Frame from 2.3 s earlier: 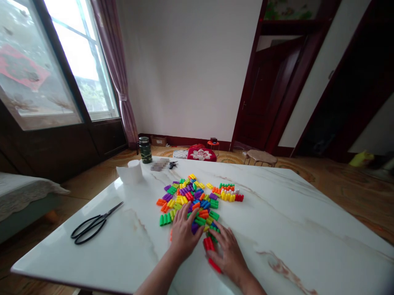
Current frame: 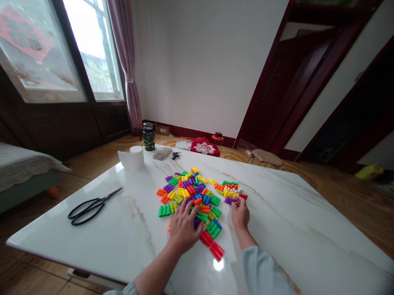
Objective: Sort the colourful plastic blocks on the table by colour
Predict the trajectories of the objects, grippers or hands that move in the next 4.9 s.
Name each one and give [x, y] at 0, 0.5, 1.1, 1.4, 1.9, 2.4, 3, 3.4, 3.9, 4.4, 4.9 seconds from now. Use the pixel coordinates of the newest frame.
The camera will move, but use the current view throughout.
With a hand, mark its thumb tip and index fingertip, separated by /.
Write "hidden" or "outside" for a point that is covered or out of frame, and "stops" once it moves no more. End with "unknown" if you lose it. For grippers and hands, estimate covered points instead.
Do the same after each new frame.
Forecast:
purple plastic block: [186, 184] [186, 184] [181, 184] [183, 181] [248, 213] [246, 213] [240, 202] stops
purple plastic block: [169, 188] [169, 188] [169, 188] [169, 188] [169, 188] [169, 188] [169, 188] [169, 188] [169, 188] [168, 185] [169, 178]
left hand: [200, 222]/[201, 207] [200, 222]/[201, 206] [197, 223]/[199, 206] [199, 222]/[200, 205] [200, 221]/[201, 206] [200, 221]/[200, 206] [200, 221]/[201, 206] [200, 221]/[201, 206] [200, 221]/[200, 206] [173, 188]/[170, 180] [174, 182]/[172, 181]
right hand: [234, 202]/[235, 197] [227, 198]/[225, 194] [181, 187]/[180, 183] [184, 183]/[182, 177] [242, 211]/[243, 208] [244, 215]/[243, 212] [244, 204]/[239, 199] [247, 205]/[247, 199] [226, 215]/[223, 215] stops

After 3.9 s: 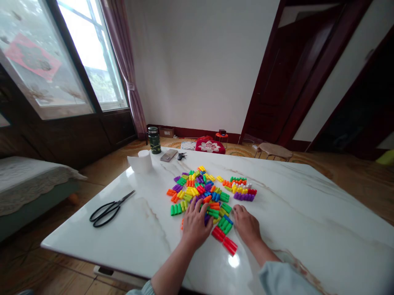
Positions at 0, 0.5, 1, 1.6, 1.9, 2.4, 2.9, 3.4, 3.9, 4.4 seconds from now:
purple plastic block: [177, 188] [177, 185] [178, 179] [230, 210] [232, 207] [238, 205] [238, 208] [241, 206] [263, 200] [257, 197]
left hand: [210, 218]/[210, 204] [182, 188]/[178, 181] [182, 182]/[180, 181] [225, 212]/[231, 205] [214, 222]/[215, 206] [207, 221]/[207, 203] stops
right hand: [236, 211]/[234, 211] [237, 211]/[234, 211] [236, 211]/[233, 211] [234, 212]/[232, 212] [235, 209]/[233, 210] [240, 207]/[238, 205] [245, 209]/[241, 201] [247, 210]/[243, 203] [269, 203]/[265, 198] [264, 201]/[262, 195]

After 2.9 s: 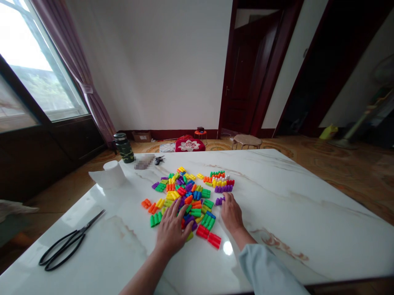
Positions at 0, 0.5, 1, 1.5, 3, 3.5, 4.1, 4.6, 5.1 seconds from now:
purple plastic block: [220, 201] [222, 198] [241, 188] [235, 186] stops
yellow plastic block: hidden hidden hidden hidden hidden hidden [178, 185] [182, 200] [180, 196]
left hand: [190, 221]/[188, 204] [190, 220]/[188, 204] [190, 221]/[188, 203] [190, 220]/[189, 203] [176, 184]/[173, 179] [178, 188]/[176, 181] [177, 184]/[181, 182] [183, 201]/[185, 200] [183, 198]/[182, 196]
right hand: [225, 201]/[222, 194] [228, 201]/[224, 196] [246, 190]/[243, 186] [242, 189]/[240, 184] [218, 206]/[219, 211] stops

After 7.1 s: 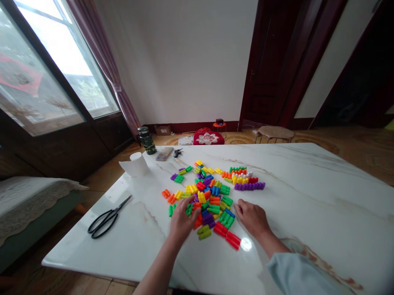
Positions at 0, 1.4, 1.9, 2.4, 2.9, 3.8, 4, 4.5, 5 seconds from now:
yellow plastic block: [201, 197] [201, 197] [201, 197] [201, 197] [202, 190] [227, 215] [244, 202] [241, 211] [240, 215]
yellow plastic block: [191, 189] [191, 189] [193, 189] [193, 187] [195, 189] [211, 213] [204, 209] [199, 209] [199, 208]
left hand: [198, 206]/[196, 196] [201, 198]/[204, 199] [191, 194]/[195, 184] [192, 191]/[197, 184] [194, 185]/[198, 187] [215, 212]/[217, 213] [204, 214]/[208, 203] [200, 210]/[202, 203] [203, 209]/[203, 205]
right hand: [237, 205]/[240, 209] [238, 205]/[240, 210] [238, 205]/[240, 209] [238, 204]/[240, 209] [238, 205]/[239, 209] [228, 215]/[222, 208] [242, 204]/[241, 201] [250, 207]/[248, 203] [235, 216]/[234, 209]

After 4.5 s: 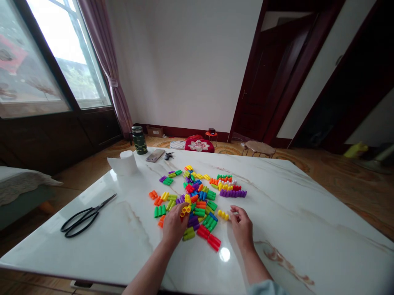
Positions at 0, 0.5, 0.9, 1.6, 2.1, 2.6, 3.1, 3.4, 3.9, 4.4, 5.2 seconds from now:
yellow plastic block: [185, 211] [186, 209] [186, 208] [186, 208] [185, 205] [185, 210] [182, 213] [174, 196] [185, 198] [183, 199] [197, 198]
left hand: [186, 213]/[188, 205] [188, 211]/[189, 207] [188, 211]/[190, 207] [189, 212]/[189, 206] [188, 209]/[185, 199] [190, 213]/[188, 200] [187, 210]/[188, 203] [177, 196]/[175, 193] [173, 200]/[189, 192] [184, 202]/[187, 193] [193, 210]/[197, 195]
right hand: [231, 211]/[231, 208] [217, 220]/[217, 213] [223, 213]/[227, 211] stops

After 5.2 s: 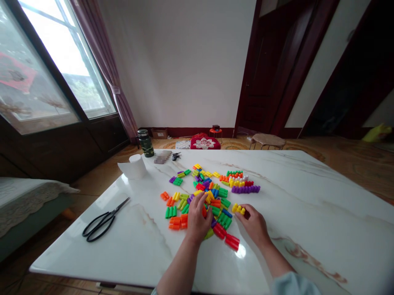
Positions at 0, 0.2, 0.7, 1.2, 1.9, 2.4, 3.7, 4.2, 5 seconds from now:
green and orange plastic blocks: [215, 207] [215, 207] [215, 207] [215, 207] [215, 207] [215, 207] [210, 208] [229, 207] [242, 214]
left hand: [207, 209]/[209, 194] [203, 212]/[208, 194] [202, 212]/[208, 196] [203, 210]/[209, 204] [203, 211]/[207, 213] stops
right hand: [237, 212]/[238, 209] [237, 211]/[238, 210] [237, 211]/[239, 210] [237, 212]/[238, 209] [236, 207]/[235, 204] [236, 208]/[235, 204] [211, 210]/[208, 201] [230, 211]/[231, 197] [240, 215]/[242, 201]

